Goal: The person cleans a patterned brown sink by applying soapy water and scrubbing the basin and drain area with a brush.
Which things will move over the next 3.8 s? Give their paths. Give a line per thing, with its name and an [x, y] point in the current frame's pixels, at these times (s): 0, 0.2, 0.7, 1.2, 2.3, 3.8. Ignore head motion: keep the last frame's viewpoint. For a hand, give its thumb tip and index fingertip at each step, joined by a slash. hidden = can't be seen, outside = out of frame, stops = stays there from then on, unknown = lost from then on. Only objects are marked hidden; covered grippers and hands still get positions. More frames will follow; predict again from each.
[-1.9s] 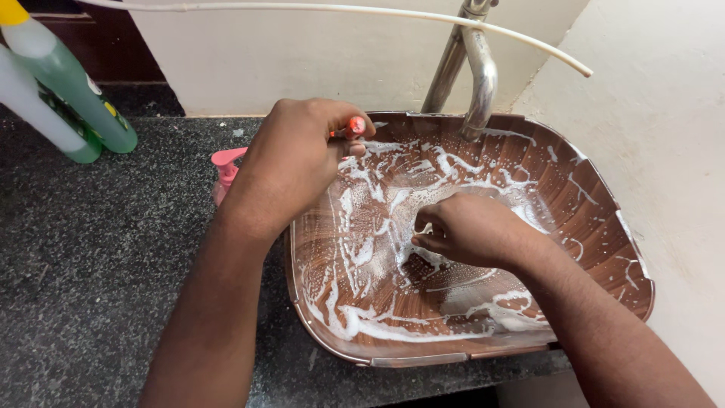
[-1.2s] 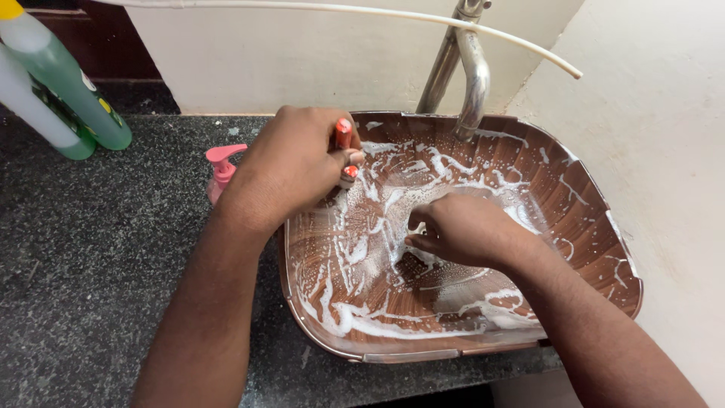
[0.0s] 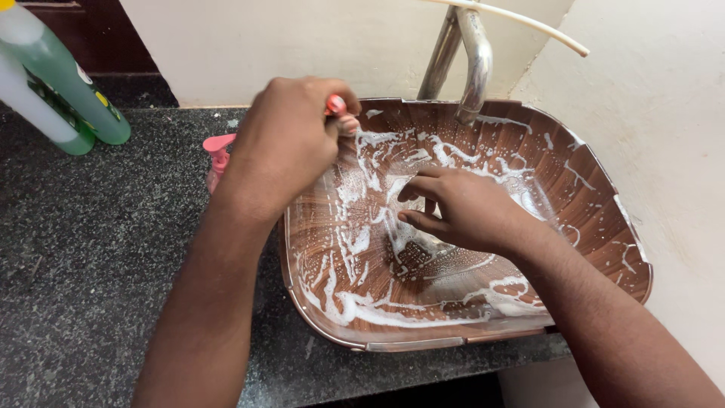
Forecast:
red-handled paintbrush: [342, 120] [317, 132] [334, 108] [375, 124] [347, 144] [374, 205]
left hand: [340, 120]/[354, 113] [318, 124]/[318, 137] [328, 102]/[340, 96] [365, 127]/[379, 116] [356, 130]/[345, 136] [392, 172]/[362, 186]
right hand: [404, 218]/[410, 198] [406, 224]/[404, 198] [408, 230]/[407, 206] [415, 239]/[420, 221] [413, 247]/[416, 231] [427, 219]/[431, 208]

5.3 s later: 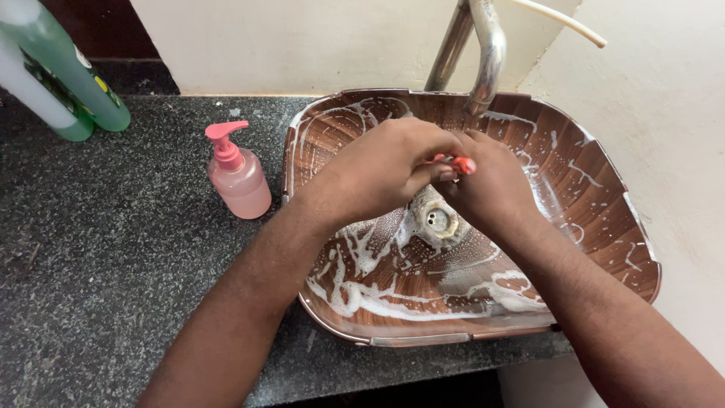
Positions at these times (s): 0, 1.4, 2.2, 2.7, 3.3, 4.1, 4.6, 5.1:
red-handled paintbrush: [449, 165] [396, 227] [396, 231] [428, 245] [454, 182] [463, 235] [453, 188] [567, 226]
left hand: [453, 174]/[460, 157] [460, 169]/[439, 175] [419, 137]/[417, 145] [480, 184]/[440, 178] [493, 152]/[443, 176] [492, 149]/[434, 178] [491, 153]/[436, 180] [489, 157]/[428, 187]
right hand: [438, 173]/[445, 159] [390, 254]/[375, 229] [383, 263]/[368, 236] [421, 282]/[407, 269] [422, 197]/[424, 175] [462, 270]/[446, 271] [429, 201]/[431, 169] [565, 254]/[533, 253]

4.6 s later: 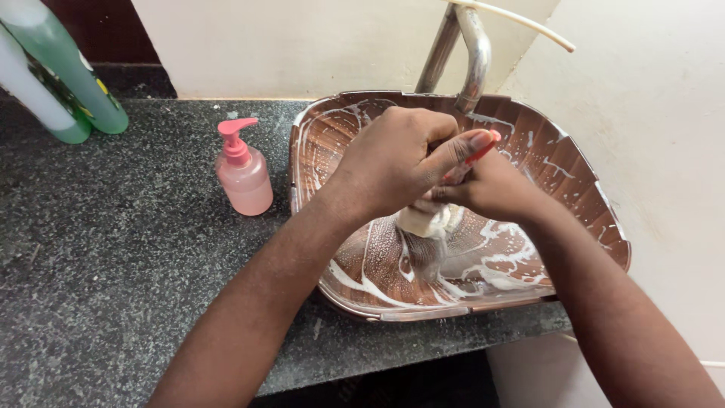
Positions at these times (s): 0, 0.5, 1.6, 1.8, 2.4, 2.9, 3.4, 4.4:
red-handled paintbrush: [451, 181] [556, 210] [523, 188] [531, 175] [552, 173] [621, 224] [565, 146] [665, 165]
left hand: [489, 143]/[438, 171] [488, 147]/[432, 178] [483, 171]/[440, 185] [470, 191]/[442, 194] [448, 209]/[425, 205] [448, 203]/[418, 198] [445, 208]/[415, 202] [439, 212]/[419, 202]
right hand: [429, 194]/[429, 165] [555, 235]/[526, 237] [507, 195]/[505, 191] [515, 185]/[512, 174] [534, 191]/[531, 187] [591, 240]/[606, 242] [546, 153]/[552, 145] [610, 170]/[624, 160]

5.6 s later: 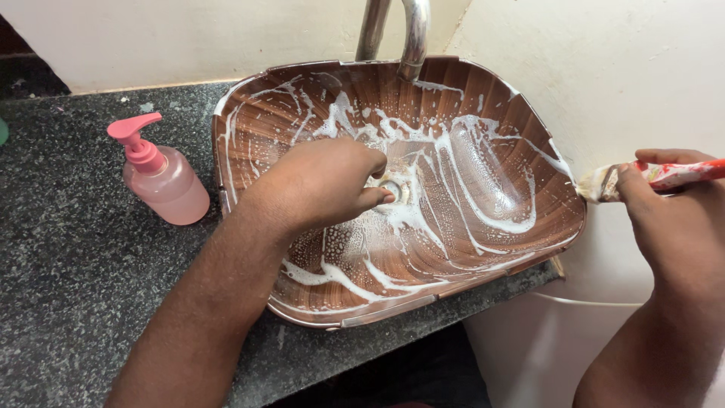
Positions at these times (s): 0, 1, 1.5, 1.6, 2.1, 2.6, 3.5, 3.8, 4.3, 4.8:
red-handled paintbrush: [660, 177] [615, 128] [617, 133] [601, 128] [395, 128] [346, 144] [367, 142] [373, 142] [392, 130] [400, 117]
left hand: [386, 199]/[365, 187] [381, 198]/[362, 184] [382, 200]/[365, 185] [381, 200]/[366, 185] [402, 235]/[362, 232] [394, 259]/[349, 241] [388, 246]/[344, 233] [385, 244]/[343, 240] [382, 244]/[345, 230] [381, 241]/[343, 232]
right hand: [621, 170]/[642, 157] [575, 120]/[593, 109] [578, 133]/[594, 121] [559, 126]/[578, 111] [374, 144]/[368, 123] [359, 170]/[331, 154] [370, 154]/[360, 145] [372, 156]/[365, 141] [386, 134]/[387, 119] [405, 114]/[402, 100]

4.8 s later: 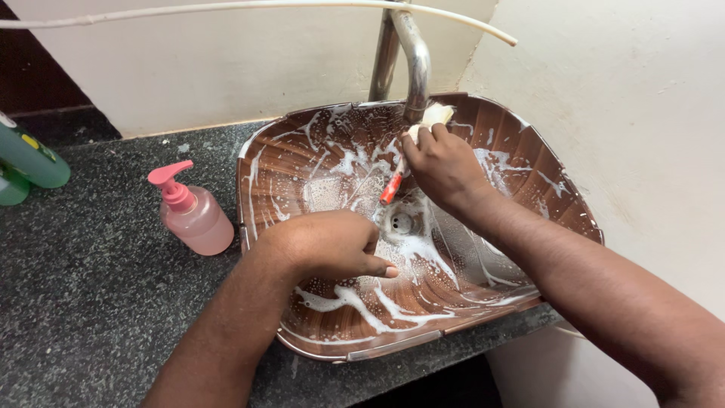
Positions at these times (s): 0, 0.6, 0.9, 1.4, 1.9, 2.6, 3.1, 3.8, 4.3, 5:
red-handled paintbrush: [412, 153] [446, 142] [467, 151] [486, 176] [466, 159] [395, 158] [381, 172] [374, 181] [369, 198] [385, 166]
left hand: [392, 276]/[357, 266] [392, 276]/[355, 262] [390, 274]/[357, 259] [385, 272]/[357, 259] [386, 273]/[348, 266] [388, 272]/[346, 266] [338, 131]/[336, 122] [325, 114]/[327, 113] [331, 118]/[333, 121] [335, 116]/[335, 119]
right hand: [417, 150]/[414, 137] [449, 149]/[457, 145] [457, 159]/[459, 156] [470, 178]/[476, 175] [464, 158]/[467, 159] [380, 167]/[386, 155] [375, 183]/[370, 158] [359, 196]/[353, 183] [367, 213]/[342, 195] [366, 183]/[363, 167]

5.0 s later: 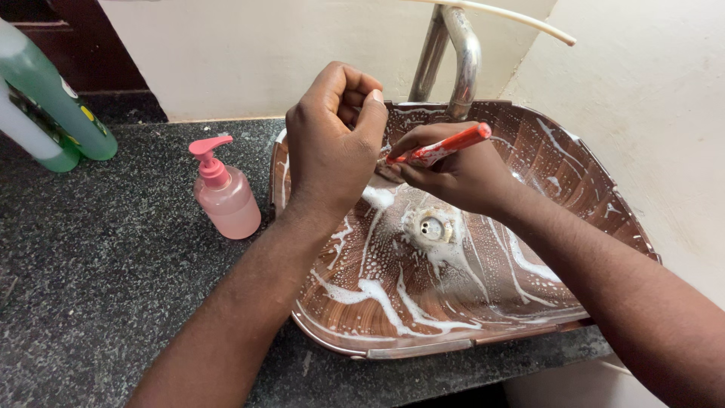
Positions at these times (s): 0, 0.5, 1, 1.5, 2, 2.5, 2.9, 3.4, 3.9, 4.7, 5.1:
red-handled paintbrush: [419, 155] [424, 168] [475, 138] [466, 150] [457, 148] [445, 153] [447, 154] [446, 155] [448, 148] [480, 129] [477, 125]
left hand: [374, 93]/[373, 97] [377, 98]/[377, 105] [378, 104]/[379, 112] stops
right hand: [397, 171]/[396, 156] [406, 183]/[412, 172] [468, 138]/[465, 142] [459, 151]/[457, 151] [452, 159]/[456, 156] [438, 162]/[447, 152] [440, 163]/[445, 153] [437, 166]/[444, 157] [434, 162]/[437, 148] [465, 141]/[476, 137] [461, 135]/[473, 127]

